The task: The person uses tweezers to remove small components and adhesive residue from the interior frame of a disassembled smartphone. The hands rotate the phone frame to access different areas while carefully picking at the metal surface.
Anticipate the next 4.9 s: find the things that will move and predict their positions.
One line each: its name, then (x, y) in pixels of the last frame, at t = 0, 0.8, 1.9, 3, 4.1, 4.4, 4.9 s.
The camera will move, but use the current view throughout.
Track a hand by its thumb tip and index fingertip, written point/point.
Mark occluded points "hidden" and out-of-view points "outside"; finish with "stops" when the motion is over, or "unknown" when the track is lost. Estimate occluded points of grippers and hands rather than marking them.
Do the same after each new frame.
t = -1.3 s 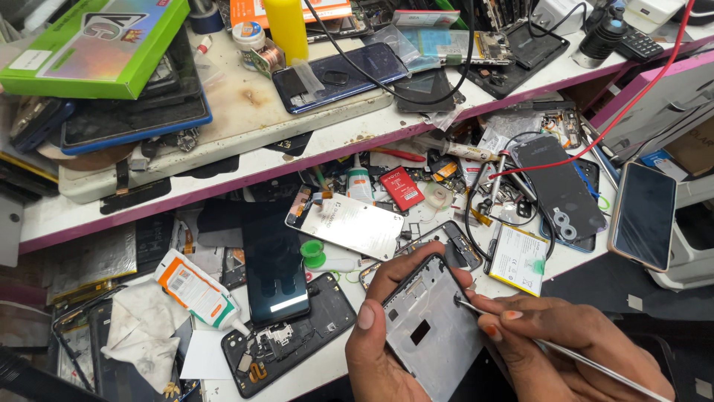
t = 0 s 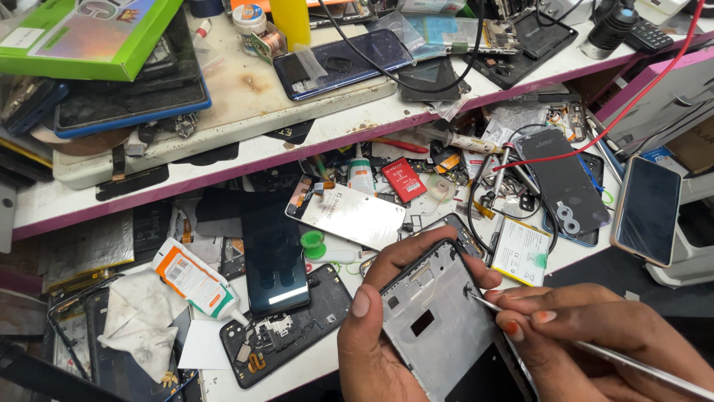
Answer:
smartphone frame with silver interior: (444, 324) (447, 327) (446, 327) (458, 327) (464, 328) (463, 330) (446, 327)
metal tweezers with perforated handle: (580, 345) (583, 344) (587, 341) (612, 315) (532, 348) (544, 341) (616, 353)
left hand: (356, 285)/(444, 232) (362, 284)/(445, 242) (369, 284)/(451, 242) (378, 273)/(454, 236) (405, 273)/(474, 249) (401, 273)/(473, 249) (358, 264)/(440, 231)
right hand: (524, 313)/(549, 310) (526, 309)/(544, 305) (520, 319)/(540, 308) (558, 301)/(579, 285) (492, 322)/(497, 302) (500, 318)/(508, 309) (567, 333)/(562, 331)

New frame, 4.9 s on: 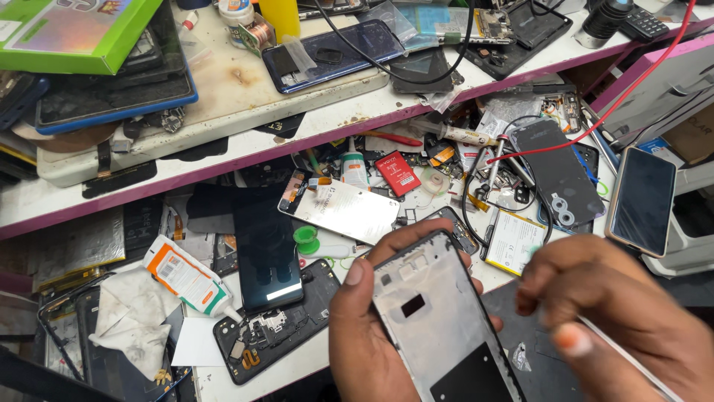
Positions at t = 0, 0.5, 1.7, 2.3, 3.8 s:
smartphone frame with silver interior: (442, 323) (427, 320) (479, 342) (463, 334) (479, 337)
metal tweezers with perforated handle: (614, 347) (641, 285) (630, 289) (644, 272) (609, 314)
left hand: (351, 260)/(435, 224) (326, 260)/(415, 217) (409, 274)/(500, 260) (386, 264)/(476, 240) (422, 272)/(494, 244)
right hand: (565, 327)/(559, 325) (694, 289)/(646, 288) (547, 262)/(584, 256) (572, 258)/(602, 240) (551, 292)/(559, 272)

